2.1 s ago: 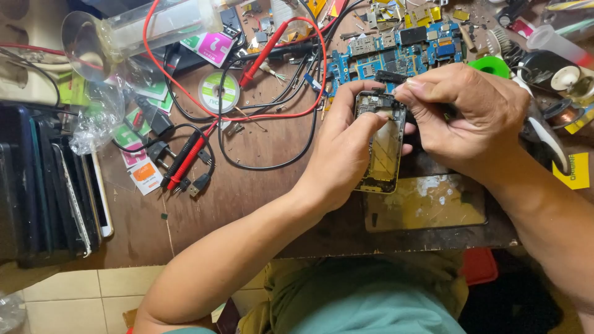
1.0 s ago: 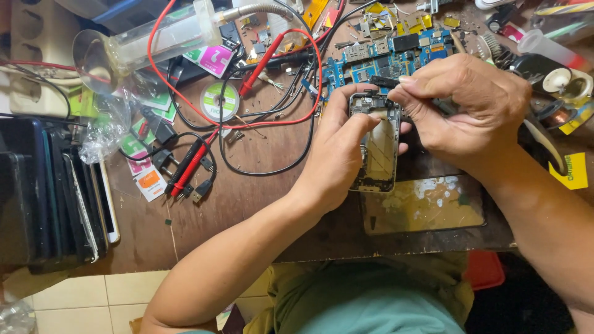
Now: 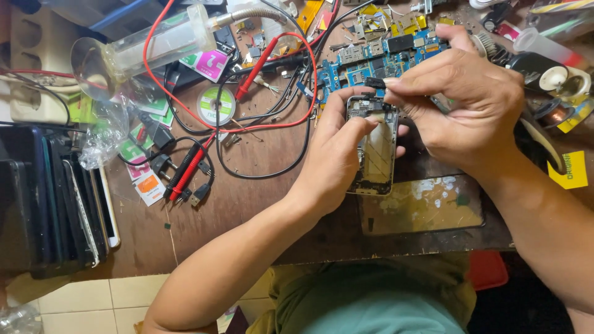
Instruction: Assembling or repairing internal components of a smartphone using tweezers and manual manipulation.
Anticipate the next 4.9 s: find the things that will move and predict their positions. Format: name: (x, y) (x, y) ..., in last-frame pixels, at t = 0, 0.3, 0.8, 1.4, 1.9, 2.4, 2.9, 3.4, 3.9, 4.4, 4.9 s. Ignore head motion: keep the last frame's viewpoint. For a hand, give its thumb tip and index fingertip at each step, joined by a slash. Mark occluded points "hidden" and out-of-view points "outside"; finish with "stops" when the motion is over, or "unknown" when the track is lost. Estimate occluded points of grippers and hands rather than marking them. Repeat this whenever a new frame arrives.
small metal screwdriver bit: (386, 90) (383, 90) (384, 94) (386, 93) (385, 92) (389, 92) (395, 82) (390, 88) stops
right hand: (383, 86)/(394, 93) (388, 89)/(387, 93) (389, 88)/(388, 98) (381, 95)/(398, 93) (389, 92)/(395, 103) (390, 91)/(397, 98) (393, 86)/(404, 79) (392, 88)/(398, 84) (396, 90)/(395, 97) stops

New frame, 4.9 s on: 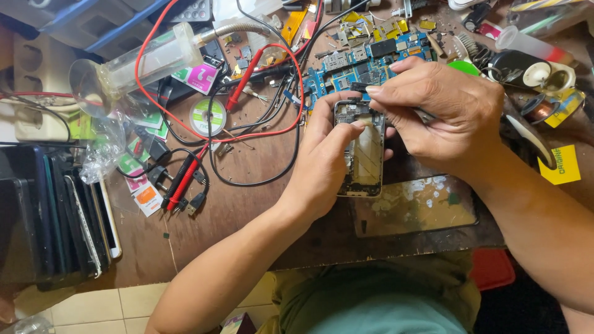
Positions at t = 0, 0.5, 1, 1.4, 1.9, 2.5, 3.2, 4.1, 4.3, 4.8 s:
right hand: (374, 98)/(375, 102) (375, 98)/(375, 102) (375, 96)/(374, 98) (376, 91)/(381, 90) (376, 85)/(386, 84) (370, 99)/(372, 98) (369, 106)/(375, 100) (385, 91)/(372, 91) (365, 105)/(362, 92) (369, 97)/(387, 91)

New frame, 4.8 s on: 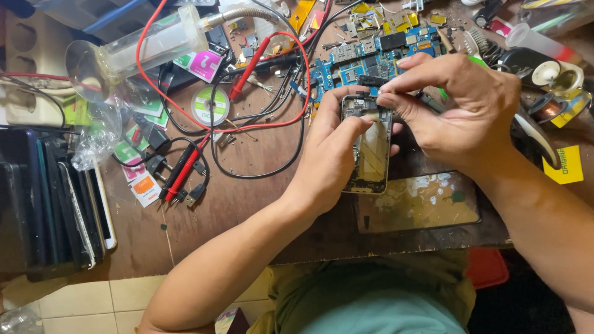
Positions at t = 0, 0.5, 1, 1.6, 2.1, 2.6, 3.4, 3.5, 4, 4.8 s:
small metal screwdriver bit: (379, 94) (377, 95) (379, 93) (375, 99) (379, 89) (383, 89) (383, 90) (383, 91) (392, 90) (466, 113)
left hand: (366, 121)/(368, 95) (367, 121)/(366, 94) (366, 120)/(366, 94) (368, 120)/(368, 94) (365, 120)/(367, 95) (364, 120)/(366, 93) (365, 120)/(366, 93) (365, 119)/(367, 94) (365, 119)/(365, 94) (355, 111)/(356, 82)
right hand: (378, 90)/(398, 84) (377, 98)/(387, 100) (383, 91)/(384, 92) (377, 97)/(381, 95) (385, 86)/(387, 82) (386, 83)/(402, 77) (386, 86)/(398, 82) (377, 89)/(396, 84) (399, 78)/(413, 73) (483, 112)/(485, 119)

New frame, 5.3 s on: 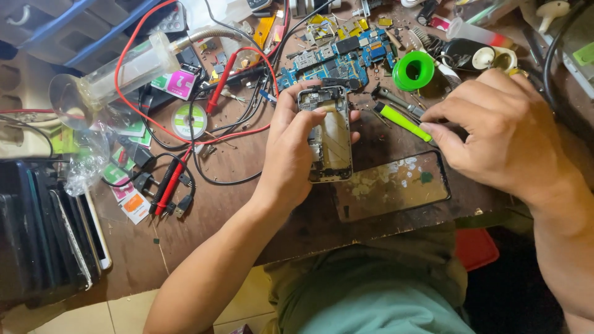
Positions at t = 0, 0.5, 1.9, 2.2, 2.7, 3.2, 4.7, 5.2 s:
opened smartphone chassis: (327, 135) (327, 134) (337, 140) stops
long metal tweezers: (427, 133) hidden (433, 65) (420, 73) (414, 75) (413, 85) (402, 99) (405, 98)
left hand: (320, 113)/(318, 86) (321, 112)/(320, 86) (333, 116)/(333, 93) (334, 117)/(334, 94) (335, 118)/(334, 94) (338, 116)/(336, 96) (337, 115)/(332, 94) (341, 116)/(337, 96)
right hand: (428, 125)/(432, 121) (417, 114)/(431, 116) (388, 79)/(414, 63) (381, 88)/(403, 69) (375, 91)/(400, 69) (372, 92)/(380, 100) (379, 102)/(382, 97) (380, 91)/(382, 107)

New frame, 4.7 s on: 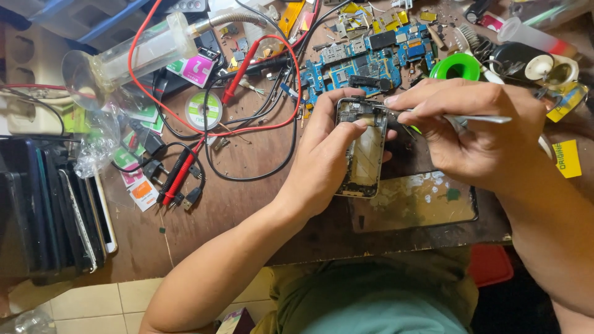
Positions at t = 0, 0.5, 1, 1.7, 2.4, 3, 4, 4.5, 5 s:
long metal tweezers: (443, 114) (447, 113) (461, 113) (467, 95) (456, 104) (452, 118) (458, 100) (460, 96) (458, 73)
left hand: (363, 122)/(360, 97) (368, 124)/(365, 99) (364, 121)/(363, 97) (364, 120)/(363, 98) (364, 121)/(363, 99) (367, 122)/(365, 100) (358, 120)/(360, 98) (355, 122)/(359, 95) (349, 115)/(353, 92)
right hand: (414, 113)/(420, 110) (417, 102)/(417, 120) (431, 108)/(442, 110) (413, 101)/(450, 86) (406, 109)/(425, 108) (427, 113)/(430, 114) (409, 103)/(419, 111) (409, 98)/(416, 109) (418, 76)/(456, 64)

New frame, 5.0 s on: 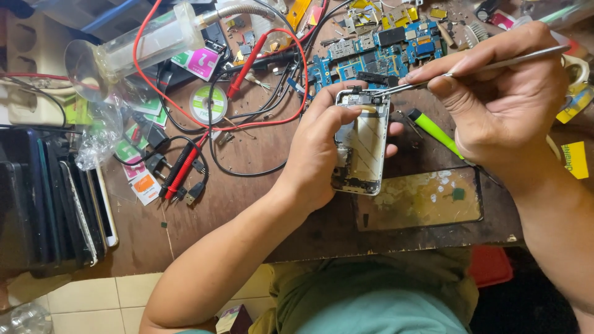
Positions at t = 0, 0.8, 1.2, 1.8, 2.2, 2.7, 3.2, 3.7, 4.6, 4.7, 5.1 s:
opened smartphone chassis: (360, 142) (360, 139) (362, 141) (362, 142) (363, 144) (360, 138) (332, 116) (345, 126) (360, 114) (354, 107) (347, 89)
long metal tweezers: (471, 71) (476, 87) (468, 94) (473, 90) (477, 68) (494, 60) (472, 84) (463, 90) (490, 101) (487, 80) hidden
left hand: (357, 111)/(361, 88) (359, 112)/(360, 84) (363, 115)/(364, 86) (362, 110)/(365, 87) (359, 114)/(370, 89) (357, 109)/(361, 83) (323, 89)/(323, 60) (341, 97)/(341, 70) (311, 94)/(334, 57) (299, 95)/(325, 53) (249, 97)/(305, 40)
right hand: (430, 73)/(469, 61) (428, 91)/(465, 81) (419, 93)/(443, 102) (424, 85)/(442, 103) (435, 72)/(473, 59) (455, 65)/(496, 51) (430, 93)/(449, 92) (423, 101)/(445, 95) (475, 100)/(459, 104) (457, 79)/(463, 80) (431, 113)/(453, 109)

